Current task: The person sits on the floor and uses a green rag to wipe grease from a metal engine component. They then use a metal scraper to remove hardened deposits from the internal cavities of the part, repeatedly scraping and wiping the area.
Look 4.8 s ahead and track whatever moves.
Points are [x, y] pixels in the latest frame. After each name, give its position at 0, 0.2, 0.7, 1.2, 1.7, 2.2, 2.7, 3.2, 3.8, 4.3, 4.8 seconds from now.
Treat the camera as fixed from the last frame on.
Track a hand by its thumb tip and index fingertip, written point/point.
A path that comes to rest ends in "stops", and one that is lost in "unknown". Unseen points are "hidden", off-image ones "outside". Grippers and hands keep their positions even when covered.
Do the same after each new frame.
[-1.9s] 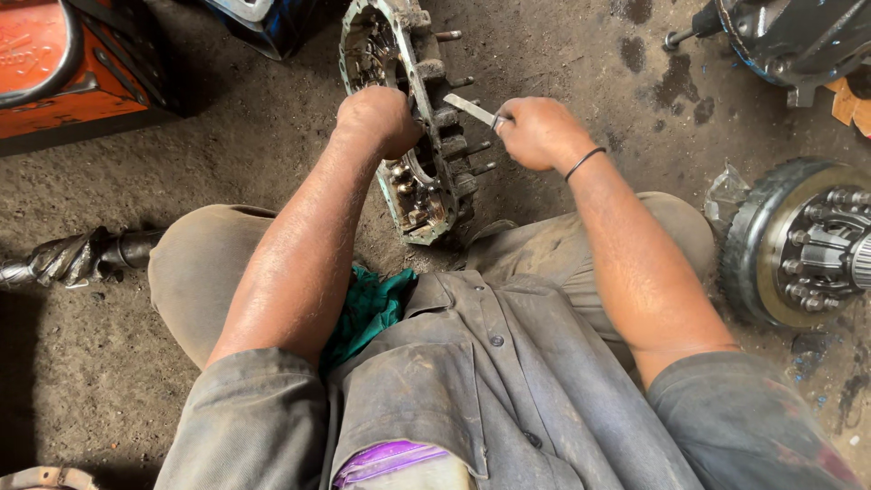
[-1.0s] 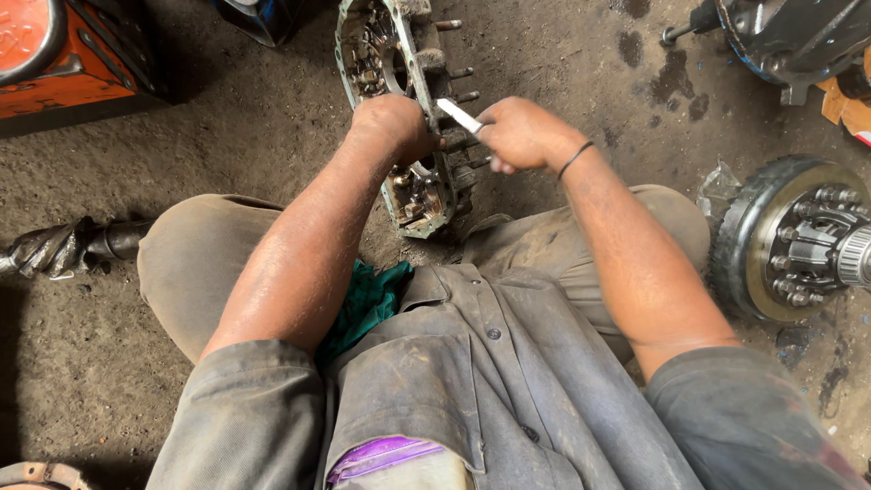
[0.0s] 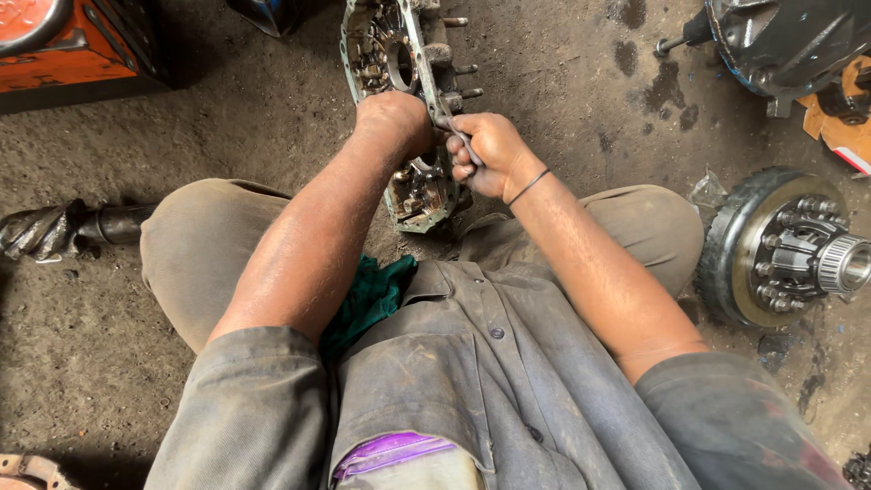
metal engine housing with studs: [411, 106] [411, 109] [413, 108] [416, 108] [412, 111] [414, 114] [418, 105] [414, 108] [363, 107] stops
flat metal scraper: [463, 140] [463, 139] [464, 129] [515, 110] [474, 138] [471, 109] [504, 83] [475, 126] [446, 101] [409, 92] [394, 94]
left hand: [438, 145]/[409, 144] [429, 146]/[410, 142] [438, 146]/[408, 145] [448, 139]/[407, 146] [450, 145]/[413, 144] [449, 146]/[414, 146] [473, 150]/[426, 151] [431, 161]/[413, 152] [339, 144]/[323, 139] [337, 138]/[326, 129] [342, 145]/[330, 139]
right hand: [455, 122]/[442, 126] [454, 118]/[442, 121] [455, 113]/[440, 117] [504, 91]/[489, 86] [463, 118]/[445, 121] [469, 81]/[444, 82] [504, 94]/[499, 87] [472, 138]/[465, 139] [446, 108]/[444, 107] [417, 94]/[423, 102] [411, 102]/[410, 104]

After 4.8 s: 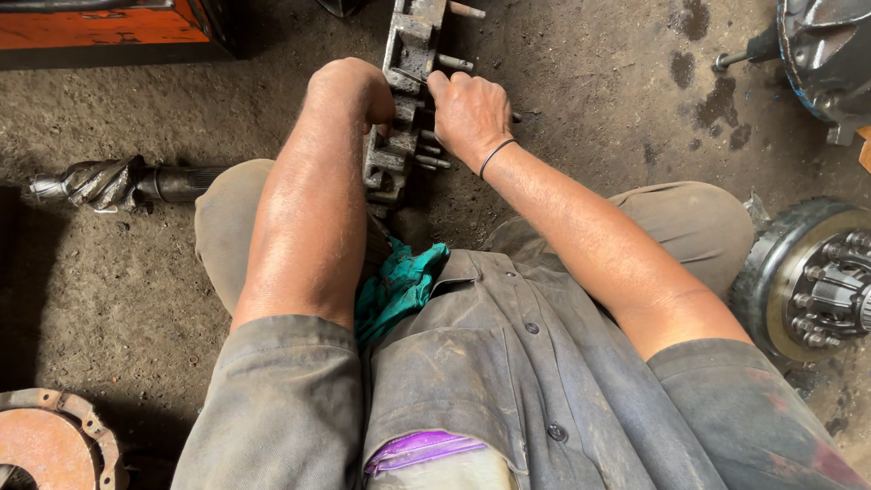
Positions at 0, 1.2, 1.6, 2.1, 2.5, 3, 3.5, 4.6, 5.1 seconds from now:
metal engine housing with studs: [404, 95] [408, 95] [405, 91] [403, 84] [404, 81] [405, 81] [407, 82] [400, 75] [401, 78]
flat metal scraper: [433, 84] [459, 77] [439, 75] [437, 32] [446, 32] [458, 42] [454, 28] [444, 21] [438, 37]
left hand: [379, 134]/[366, 127] [379, 130]/[372, 124] [378, 129]/[374, 121] [374, 125]/[376, 117] [375, 122]/[373, 110] [378, 122]/[372, 110] [378, 122]/[373, 111] [383, 116]/[375, 104] [374, 124]/[372, 111]
right hand: [450, 94]/[449, 96] [482, 84]/[476, 88] [460, 80]/[459, 79] [455, 35]/[458, 38] [465, 36]/[466, 39] [477, 38]/[481, 54] [471, 28]/[477, 43] [455, 22]/[464, 24] [433, 40]/[463, 49]

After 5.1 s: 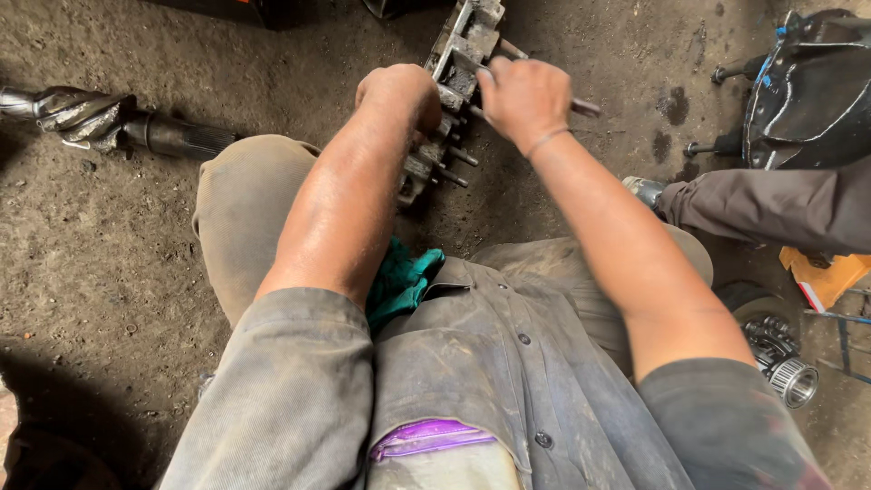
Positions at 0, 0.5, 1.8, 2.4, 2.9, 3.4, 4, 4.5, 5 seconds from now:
metal engine housing with studs: [449, 98] [451, 98] [454, 108] [454, 111] [452, 117] stops
flat metal scraper: [490, 73] [492, 62] [490, 75] [488, 91] [488, 108] [477, 121] [484, 106] [483, 105] [483, 115]
left hand: [414, 133]/[412, 120] [422, 136]/[413, 117] [424, 143]/[418, 125] [429, 146]/[420, 128] [427, 152]/[413, 145] stops
right hand: [486, 74]/[508, 91] [509, 69]/[516, 77] [505, 80]/[505, 88] [492, 97]/[496, 113] [488, 114]/[490, 134] [484, 123]/[481, 146] [482, 117]/[483, 134] [481, 117]/[481, 134] [487, 122]/[485, 136]

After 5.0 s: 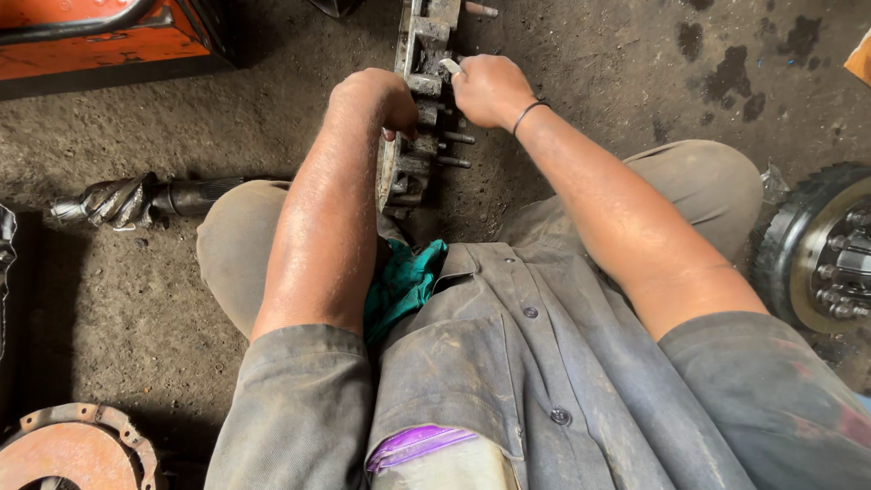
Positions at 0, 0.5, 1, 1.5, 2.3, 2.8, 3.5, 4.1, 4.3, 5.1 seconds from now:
flat metal scraper: [455, 69] [459, 82] [453, 75] [454, 72] [443, 72] [442, 69] [431, 70] [439, 71] [429, 69] [446, 70]
right hand: [461, 76]/[466, 89] [463, 86]/[456, 64] [457, 77]/[449, 78] [462, 74]/[448, 73] [446, 73]/[434, 67] [445, 73]/[438, 66] [436, 74]/[423, 68] [442, 75]/[429, 71] [434, 71]/[421, 72] [451, 73]/[442, 71]

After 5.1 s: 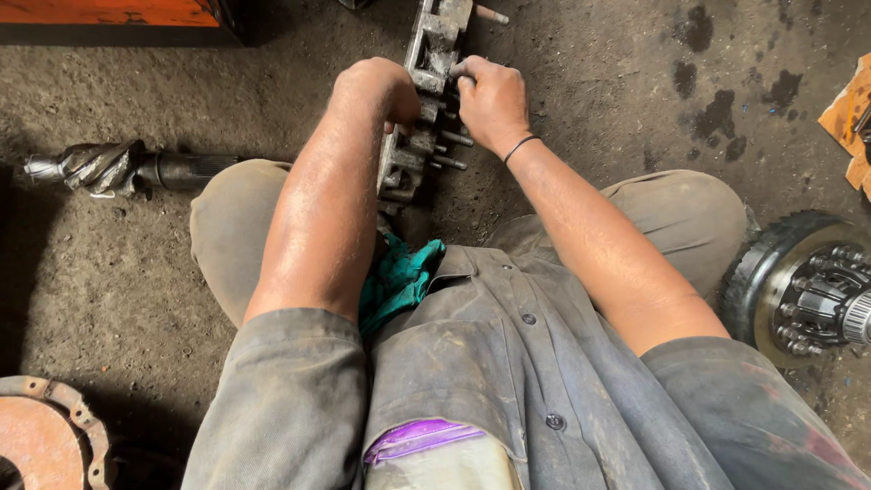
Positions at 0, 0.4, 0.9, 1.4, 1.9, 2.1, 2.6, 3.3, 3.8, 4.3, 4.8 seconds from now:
flat metal scraper: [460, 73] [459, 77] [460, 68] [466, 69] [462, 83] [457, 70] [453, 55] [438, 51] [455, 60] [438, 55] [432, 54]
right hand: [465, 78]/[456, 74] [463, 80]/[455, 77] [461, 80]/[457, 70] [468, 77]/[460, 75] [465, 81]/[458, 75] [461, 77]/[456, 68] [461, 68]/[452, 64] [447, 62]/[439, 56] [464, 72]/[454, 61] [452, 63]/[439, 59] [451, 61]/[434, 57]

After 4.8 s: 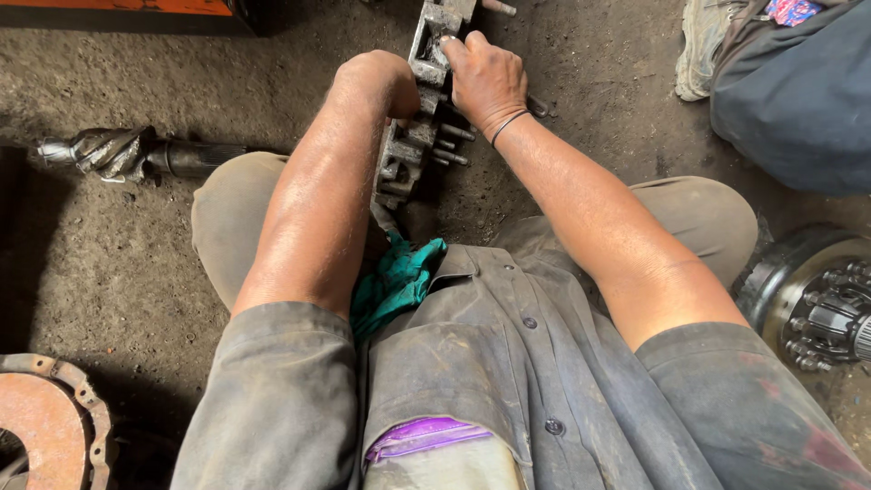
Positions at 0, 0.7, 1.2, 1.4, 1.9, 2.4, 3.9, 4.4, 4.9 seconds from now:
flat metal scraper: [448, 46] [513, 68] [466, 54] [461, 46] [449, 45] [478, 39] [457, 65] [443, 56] [440, 51]
right hand: [466, 54]/[449, 49] [512, 65]/[503, 48] [472, 59]/[474, 57] [467, 53]/[470, 58] [456, 50]/[451, 50] [477, 50]/[466, 42] [482, 75]/[459, 71] [467, 67]/[447, 59] [453, 57]/[437, 57]

